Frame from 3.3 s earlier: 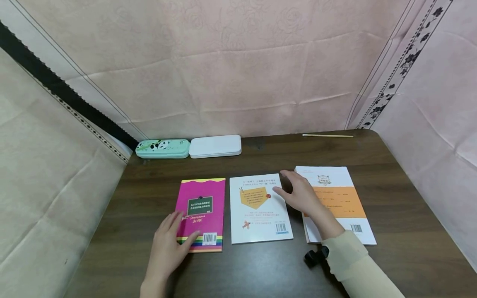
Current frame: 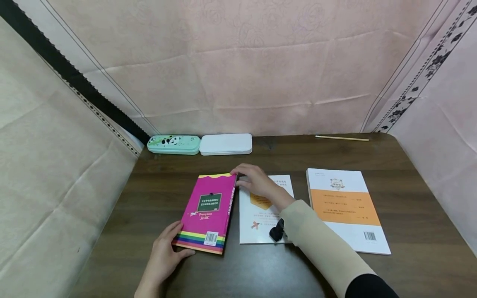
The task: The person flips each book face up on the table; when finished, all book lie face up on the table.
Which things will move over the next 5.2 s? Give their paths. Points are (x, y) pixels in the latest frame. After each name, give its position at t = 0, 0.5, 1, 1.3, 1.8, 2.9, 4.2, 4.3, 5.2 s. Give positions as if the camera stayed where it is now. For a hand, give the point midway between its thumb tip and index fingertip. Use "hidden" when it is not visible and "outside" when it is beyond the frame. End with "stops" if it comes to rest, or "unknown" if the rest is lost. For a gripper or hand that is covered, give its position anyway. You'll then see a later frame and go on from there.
pink ABC book: (209, 211) (212, 198) (217, 186) (218, 181) (212, 184) (223, 199) (220, 203) (218, 204) (211, 202)
left hand: (188, 234) (191, 229) (193, 217) (191, 216) (188, 212) (186, 205) (190, 216) (191, 219) (190, 223)
right hand: (231, 178) (233, 165) (237, 151) (238, 147) (239, 149) (241, 174) (249, 188) (247, 187) (234, 177)

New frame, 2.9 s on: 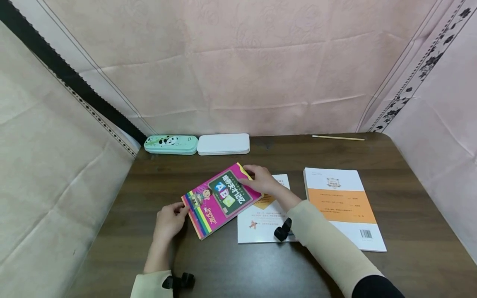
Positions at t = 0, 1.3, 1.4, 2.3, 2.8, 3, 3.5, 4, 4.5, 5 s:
pink ABC book: (221, 199) (218, 202) (216, 204) (209, 202) (205, 202) stops
left hand: (184, 205) (188, 216) (189, 219) (188, 223) (185, 223) (186, 223) (193, 215) (208, 213) (218, 214) (228, 214)
right hand: (239, 174) (247, 187) (245, 186) (232, 176) (227, 176) (227, 175) (240, 173) (254, 173) (267, 174) (277, 177)

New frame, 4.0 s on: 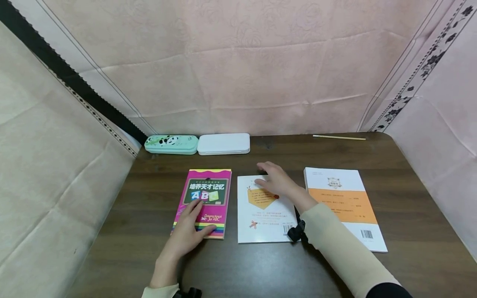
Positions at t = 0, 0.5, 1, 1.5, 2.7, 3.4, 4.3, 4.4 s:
white book with cartoon cat cover: (266, 208) (266, 208) (266, 208) (266, 208) (268, 203) (272, 200) (271, 181) (269, 180)
left hand: (209, 213) (218, 214) (228, 214) (246, 226) (245, 222) (245, 220) (239, 207) (239, 205)
right hand: (254, 173) (268, 174) (278, 177) (281, 179) (291, 174) (295, 173) (298, 155) (299, 154)

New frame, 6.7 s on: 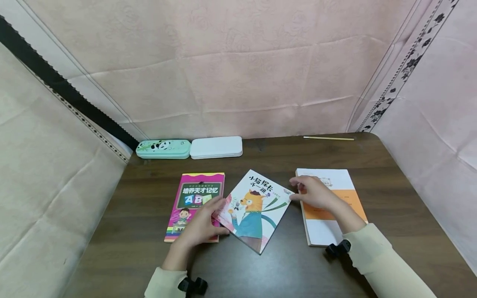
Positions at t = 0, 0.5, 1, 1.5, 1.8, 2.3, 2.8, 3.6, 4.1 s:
white book with cartoon cat cover: (255, 209) (255, 209) (260, 208) (262, 205) stops
left hand: (227, 214) (229, 214) (236, 221) (241, 222) (244, 222) (246, 218) (258, 215) (288, 221) (300, 223)
right hand: (287, 191) (287, 195) (287, 187) (281, 180) (279, 176) (281, 175) (295, 171) (320, 173) (334, 175)

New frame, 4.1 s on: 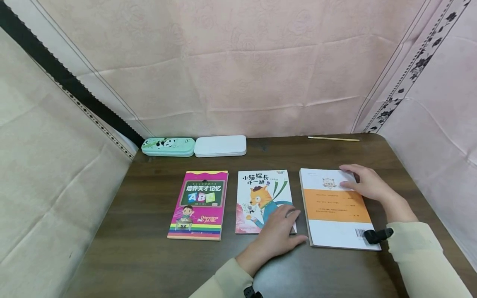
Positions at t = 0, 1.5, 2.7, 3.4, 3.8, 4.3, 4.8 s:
white and orange illustrated book: (338, 206) (336, 201) (337, 206) (340, 202) (340, 193) (336, 181) (341, 179)
left hand: (302, 224) (314, 225) (312, 227) (315, 230) (312, 217) (296, 200) (307, 213)
right hand: (338, 176) (345, 174) (360, 176) (363, 175) (368, 164) (369, 158) (367, 150)

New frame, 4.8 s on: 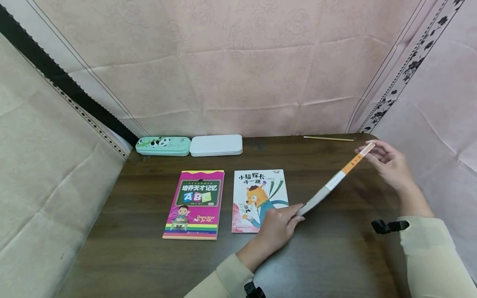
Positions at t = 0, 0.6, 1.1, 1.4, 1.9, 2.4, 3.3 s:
white and orange illustrated book: (336, 179) (328, 199) (320, 205) (322, 209) (322, 209) (324, 207) (327, 196)
left hand: (303, 212) (303, 217) (287, 208) (289, 208) (293, 205) (296, 206) (310, 218)
right hand: (362, 150) (338, 155) (320, 165) (322, 173) (352, 190) (350, 186) (341, 173)

